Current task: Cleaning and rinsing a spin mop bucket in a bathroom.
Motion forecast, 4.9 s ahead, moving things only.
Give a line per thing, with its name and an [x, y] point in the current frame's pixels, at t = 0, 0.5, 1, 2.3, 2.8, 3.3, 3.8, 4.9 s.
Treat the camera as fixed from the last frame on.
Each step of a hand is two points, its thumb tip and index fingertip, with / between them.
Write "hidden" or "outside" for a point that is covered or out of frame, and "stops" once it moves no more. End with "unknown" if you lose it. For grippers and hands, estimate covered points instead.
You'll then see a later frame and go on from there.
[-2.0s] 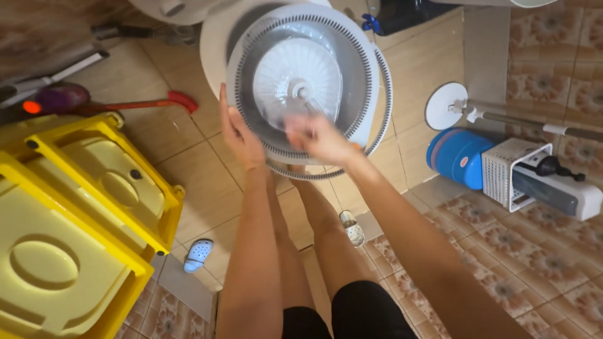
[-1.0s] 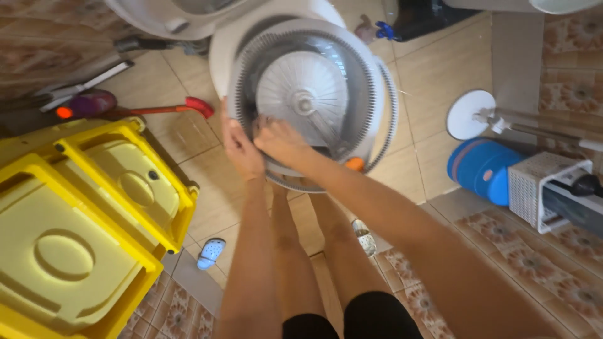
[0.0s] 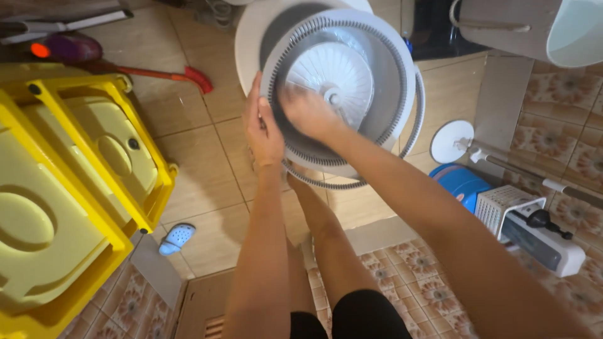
white and grey spin mop bucket: [336, 91] [340, 87] [334, 81] [331, 81] [339, 83] [337, 79] [337, 84] [341, 82]
small purple scrub brush with white bristles: [283, 80] [286, 67] [288, 121] [334, 141] [295, 93] [325, 137] [332, 143] [338, 25]
right hand: [291, 104]/[284, 89] [297, 89]/[285, 77] [298, 131]/[292, 122] [345, 146]/[346, 146] [319, 107]/[293, 91] [344, 144]/[329, 138] [344, 149]/[330, 141] [348, 21]/[347, 25]

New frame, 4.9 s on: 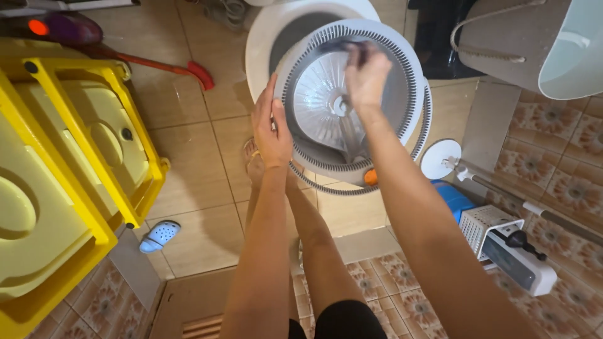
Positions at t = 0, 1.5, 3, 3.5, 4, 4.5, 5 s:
white and grey spin mop bucket: [349, 100] [351, 97] [346, 113] [350, 103] [339, 79] [355, 80] [357, 85]
small purple scrub brush with white bristles: [347, 46] [400, 92] [355, 149] [370, 161] [350, 145] [329, 124] [299, 132]
left hand: [275, 99]/[272, 76] [296, 67]/[273, 31] [313, 100]/[322, 70] [333, 126]/[356, 108] [303, 135]/[318, 118] [305, 122]/[310, 59] [305, 121]/[312, 62]
right hand: [357, 43]/[355, 47] [399, 86]/[402, 88] [365, 160]/[361, 159] [387, 190]/[383, 165] [355, 169]/[360, 155] [317, 141]/[322, 133] [316, 141]/[316, 140]

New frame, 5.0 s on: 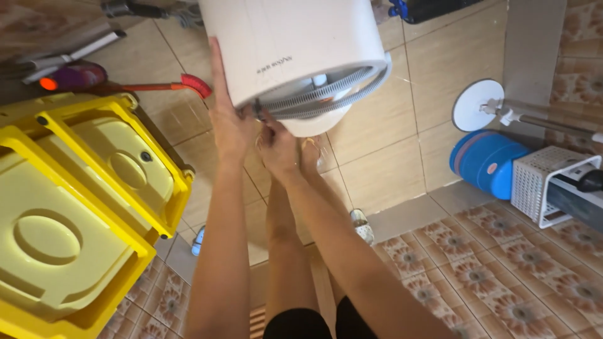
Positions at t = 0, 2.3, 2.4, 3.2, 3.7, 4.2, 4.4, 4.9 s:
white and grey spin mop bucket: [294, 52] [279, 52] stops
small purple scrub brush with white bristles: [261, 115] [435, 71] [431, 80] [353, 154] [285, 206] [276, 221] stops
white plastic water dipper: hidden outside outside outside [395, 143] [297, 116] [323, 128] [325, 143]
left hand: [244, 104]/[209, 42] [446, 87]/[446, 93] [439, 96]/[440, 99] [366, 169]/[364, 171] [295, 225]/[291, 219] [284, 236]/[284, 238] stops

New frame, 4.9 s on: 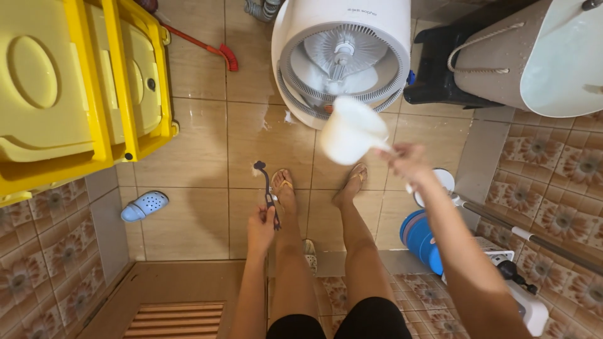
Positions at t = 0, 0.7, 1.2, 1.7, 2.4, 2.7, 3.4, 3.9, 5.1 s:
white and grey spin mop bucket: [346, 52] [346, 52] [346, 52] [346, 52] [346, 52] [349, 46] [341, 82] [346, 95] [373, 98]
small purple scrub brush with white bristles: [269, 192] [272, 192] [274, 181] [346, 145] [412, 117] [414, 85] [408, 71] [403, 86] [428, 20]
white plastic water dipper: [354, 131] [356, 156] [366, 95] [571, 95] [577, 48] stops
left hand: [272, 207]/[271, 211] [275, 207]/[273, 210] [277, 198]/[274, 201] [347, 167]/[346, 168] [395, 152]/[391, 152] [313, 92]/[282, 78] [288, 104]/[274, 106] [330, 122]/[307, 91] [349, 105]/[345, 92]
right hand: [377, 151]/[386, 155] [381, 175]/[389, 171] [397, 130]/[405, 122] [563, 135]/[561, 134] [408, 135]/[397, 135] [395, 103]/[410, 92] [398, 94]/[408, 97] [396, 99]/[407, 100] [426, 45]/[416, 56]

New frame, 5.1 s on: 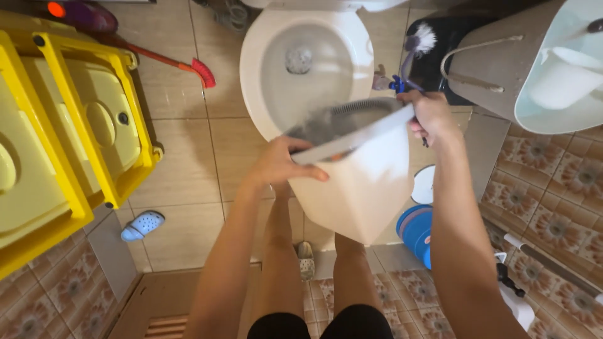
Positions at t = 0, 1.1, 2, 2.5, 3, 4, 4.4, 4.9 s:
white and grey spin mop bucket: [351, 165] [336, 150] [311, 92] [335, 98] stops
small purple scrub brush with white bristles: [407, 72] [429, 87] [399, 129] [427, 168] [402, 142] [397, 203] [340, 208] [333, 202]
pink spray bottle with blue trigger: [384, 81] [384, 81] [384, 81] [384, 81] [384, 81] [422, 204] [364, 199] [363, 197]
left hand: [324, 182]/[322, 157] [331, 197]/[338, 160] [324, 166]/[342, 142] [436, 187]/[426, 175] [409, 157]/[413, 158] [423, 226]/[400, 200] [365, 232]/[352, 221] [353, 229]/[342, 197]
right hand: [406, 99]/[397, 108] [416, 96]/[391, 95] [405, 156]/[409, 135] [427, 191]/[428, 178] [424, 136]/[430, 120] [463, 181]/[460, 176] [383, 161]/[384, 157] [404, 154]/[387, 162]

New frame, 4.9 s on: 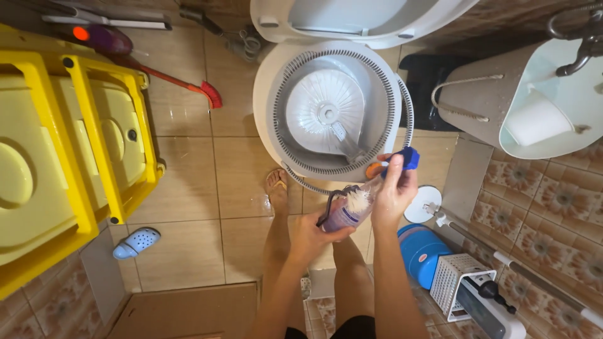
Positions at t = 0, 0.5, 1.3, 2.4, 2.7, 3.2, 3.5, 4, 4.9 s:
small purple scrub brush with white bristles: [332, 203] [315, 200] [261, 196] [277, 172] [275, 174] [262, 166] [252, 156] [252, 151] [256, 147]
pink spray bottle with blue trigger: [358, 202] [347, 191] [314, 202] [349, 240] [350, 238] [327, 235] [341, 224] [327, 222] [376, 217]
left hand: [351, 229]/[340, 200] [343, 222]/[324, 196] [291, 210]/[281, 190] [304, 182]/[299, 185] [300, 183]/[299, 186] [287, 174]/[287, 178] [283, 163]/[279, 167] [286, 160]/[274, 161] [289, 158]/[276, 156]
right hand: [399, 157]/[384, 165] [384, 149]/[369, 151] [314, 152]/[312, 154] [368, 199]/[366, 200] [370, 199]/[367, 203] [332, 187]/[337, 186] [359, 172]/[359, 173] [331, 169]/[330, 179] [351, 157]/[364, 171]

